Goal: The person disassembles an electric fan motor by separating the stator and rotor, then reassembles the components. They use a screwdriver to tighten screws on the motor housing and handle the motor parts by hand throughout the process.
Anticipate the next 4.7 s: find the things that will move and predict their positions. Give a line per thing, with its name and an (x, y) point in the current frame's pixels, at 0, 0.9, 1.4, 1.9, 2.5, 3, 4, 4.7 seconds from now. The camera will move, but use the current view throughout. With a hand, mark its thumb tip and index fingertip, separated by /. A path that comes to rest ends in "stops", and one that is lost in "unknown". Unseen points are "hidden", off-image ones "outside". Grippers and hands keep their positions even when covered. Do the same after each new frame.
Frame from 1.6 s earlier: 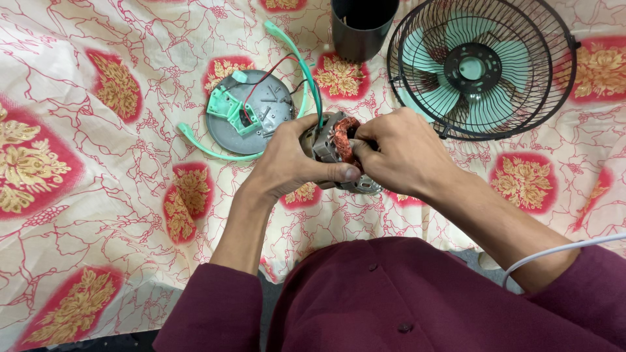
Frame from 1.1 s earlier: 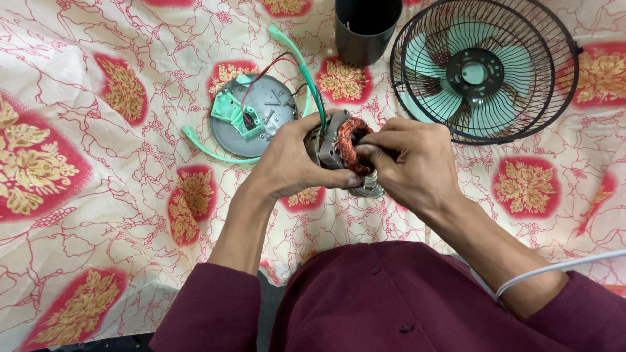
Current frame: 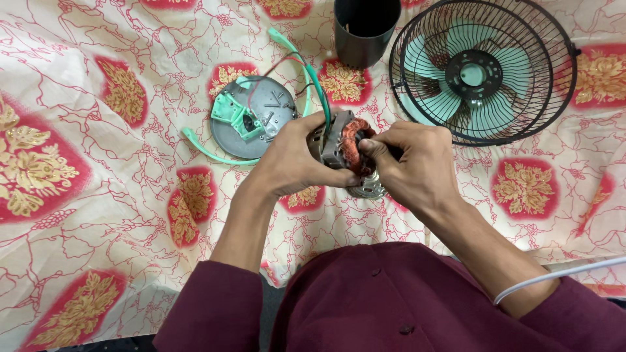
stator with copper coils and wires: (345, 143) (359, 146) (360, 148) (372, 148) (362, 144) (369, 139) (396, 163) (390, 173)
brass front motor cover: (317, 143) (333, 142) (330, 143) (336, 145) (297, 143) (305, 134) (388, 100) (378, 124)
rotor with steel shaft: (361, 141) hidden hidden (367, 149) (353, 143) (357, 137) (382, 90) (374, 113)
left hand: (350, 183)/(346, 121) (360, 177)/(346, 109) (360, 182)/(345, 115) (340, 187)/(340, 121) (285, 131)/(286, 147) (285, 125)/(312, 119) (419, 132)/(366, 64) (405, 151)/(354, 93)
right hand: (365, 145)/(368, 140) (379, 146)/(382, 167) (376, 146)/(371, 171) (388, 135)/(372, 149) (379, 139)/(379, 159) (393, 133)/(381, 153) (403, 142)/(380, 137) (400, 140)/(379, 142)

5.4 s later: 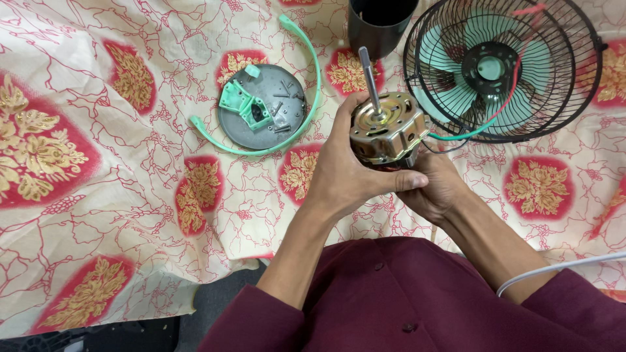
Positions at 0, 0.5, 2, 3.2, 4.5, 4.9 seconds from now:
stator with copper coils and wires: (399, 161) (358, 132) (306, 170) (304, 162) hidden (309, 169)
brass front motor cover: (386, 127) (335, 110) (303, 156) (299, 156) (299, 156) (307, 157)
brass rear motor cover: (381, 177) (381, 177) (381, 177) (377, 163) (398, 145) (398, 154)
rotor with steel shaft: (378, 110) (348, 124) (425, 159) (329, 147) (384, 142) (389, 151)
left hand: (422, 181)/(366, 93) (352, 119)/(342, 96) (333, 165)/(281, 141) (331, 145)/(322, 139) (359, 156)/(345, 77) (330, 179)/(288, 130)
right hand: (395, 149)/(378, 129) (380, 146)/(372, 157) (438, 169)/(430, 168) (370, 176)/(376, 135) (429, 122)/(380, 120) (431, 136)/(382, 134)

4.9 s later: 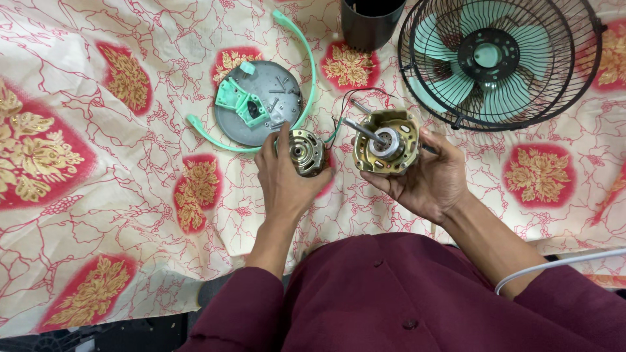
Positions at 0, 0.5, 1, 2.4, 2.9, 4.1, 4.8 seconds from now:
stator with copper coils and wires: (305, 164) (305, 155) (289, 136) (392, 114) (380, 104) (377, 110) (389, 129)
brass front motor cover: (302, 152) (295, 145) (261, 122) (367, 94) (351, 84) (348, 97) (356, 106)
rotor with steel shaft: (384, 143) (394, 147) (386, 142) hidden (372, 140) hidden hidden
left hand: (327, 173)/(284, 126) (322, 161)/(276, 121) (283, 130)/(277, 112) (390, 138)/(343, 60) (385, 121)/(323, 52) (380, 129)/(326, 59) (382, 150)/(339, 72)
right hand: (425, 127)/(377, 126) (430, 133)/(384, 137) (427, 134)/(385, 133) (412, 132)/(360, 124) (410, 130)/(355, 113) (376, 133)/(365, 122) (373, 148)/(373, 121)

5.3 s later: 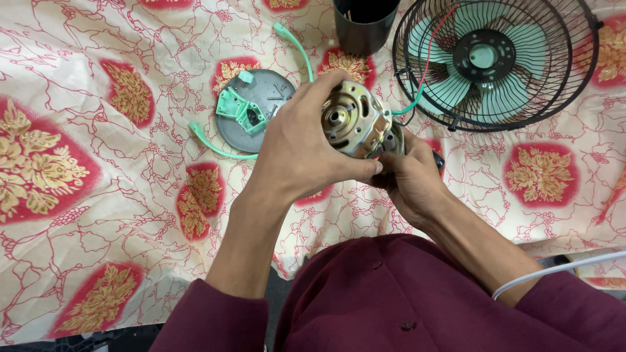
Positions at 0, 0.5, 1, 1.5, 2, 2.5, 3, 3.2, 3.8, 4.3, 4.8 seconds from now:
stator with copper coils and wires: (386, 140) (394, 154) (395, 158) (399, 157) (398, 158) hidden hidden hidden hidden hidden hidden
brass front motor cover: (352, 119) (361, 129) (359, 133) (366, 123) (363, 125) (382, 140) (366, 140) (364, 140) (367, 142) (371, 150) (365, 149)
left hand: (373, 168)/(341, 72) (374, 191)/(357, 75) (384, 190)/(353, 84) (396, 177)/(352, 66) (388, 180)/(346, 82) (391, 196)/(367, 87) (373, 194)/(365, 83) (375, 192)/(364, 81) (373, 190)/(368, 84) (371, 192)/(372, 95) (367, 200)/(361, 96)
right hand: (375, 157)/(368, 127) (375, 169)/(363, 139) (380, 177)/(369, 146) (380, 162)/(370, 143) (381, 166)/(368, 147) (384, 154)/(371, 140) (380, 166)/(370, 146) (381, 173)/(369, 148) (377, 156)/(365, 146) (381, 150)/(367, 144) (380, 157)/(369, 149)

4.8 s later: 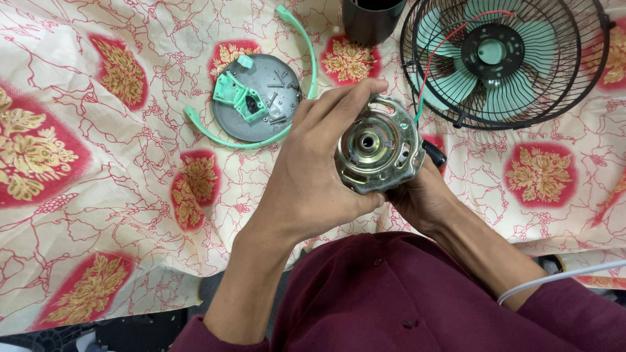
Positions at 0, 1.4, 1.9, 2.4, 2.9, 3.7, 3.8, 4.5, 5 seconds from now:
stator with copper coils and wires: hidden (369, 140) (368, 133) (389, 136) (381, 127) (377, 127) (380, 128) (377, 127) (386, 122)
brass front motor cover: (377, 144) (311, 129) (324, 127) (354, 128) (344, 113) (343, 115) (348, 115) (346, 114) (356, 117)
brass rear motor cover: hidden (418, 138) (422, 123) (403, 140) (399, 130) (411, 127) (413, 126) (405, 125) (416, 120)
rotor with steel shaft: hidden (403, 139) (402, 126) (371, 134) (369, 123) (369, 125) (373, 125) (372, 123) (381, 123)
left hand: (376, 197)/(377, 87) (333, 161)/(319, 104) (361, 171)/(328, 93) (395, 166)/(358, 99) (383, 138)/(355, 92) (368, 150)/(338, 78) (370, 159)/(350, 78) (366, 151)/(349, 78) (382, 163)/(353, 80)
right hand: (386, 152)/(374, 143) (388, 149)/(395, 120) (399, 137)/(411, 100) (385, 166)/(384, 120) (384, 176)/(381, 109) (388, 152)/(380, 124) (398, 141)/(378, 125) (382, 154)/(381, 104) (395, 144)/(389, 103)

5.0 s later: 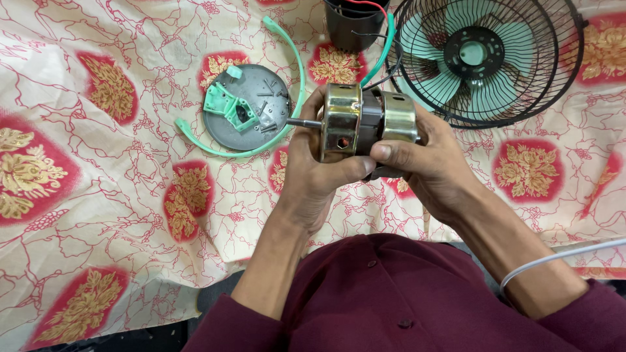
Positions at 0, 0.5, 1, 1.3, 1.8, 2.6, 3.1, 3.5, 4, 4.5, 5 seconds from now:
stator with copper coils and wires: (370, 127) (372, 132) (378, 140) (381, 140) (384, 137) (357, 142) (344, 144) (337, 140) (329, 130) (329, 139) (339, 142)
brass front motor cover: (340, 123) (344, 132) (347, 140) (350, 140) (351, 136) (376, 151) (365, 161) (368, 154) (364, 140) (365, 142) (369, 130)
brass rear motor cover: (398, 123) (395, 132) (402, 137) (403, 139) (403, 136) hidden hidden (329, 134) hidden hidden hidden
rotor with steel shaft: (365, 128) (368, 138) (371, 144) (375, 145) (373, 142) (381, 155) (366, 168) (370, 164) (369, 143) (371, 139) (372, 126)
left hand: (367, 167)/(337, 87) (371, 176)/(347, 99) (375, 193)/(358, 112) (379, 191)/(362, 117) (383, 182)/(357, 105) (350, 168)/(326, 101) (355, 178)/(344, 123) (360, 178)/(343, 113) (355, 155)/(345, 111) (354, 158)/(344, 121) (359, 152)/(329, 120)
right hand: (378, 148)/(373, 108) (376, 153)/(371, 124) (382, 159)/(371, 129) (378, 165)/(375, 125) (386, 149)/(364, 133) (382, 184)/(370, 123) (375, 173)/(363, 139) (384, 170)/(366, 141) (385, 142)/(369, 137) (397, 128)/(368, 138) (395, 126)/(376, 129)

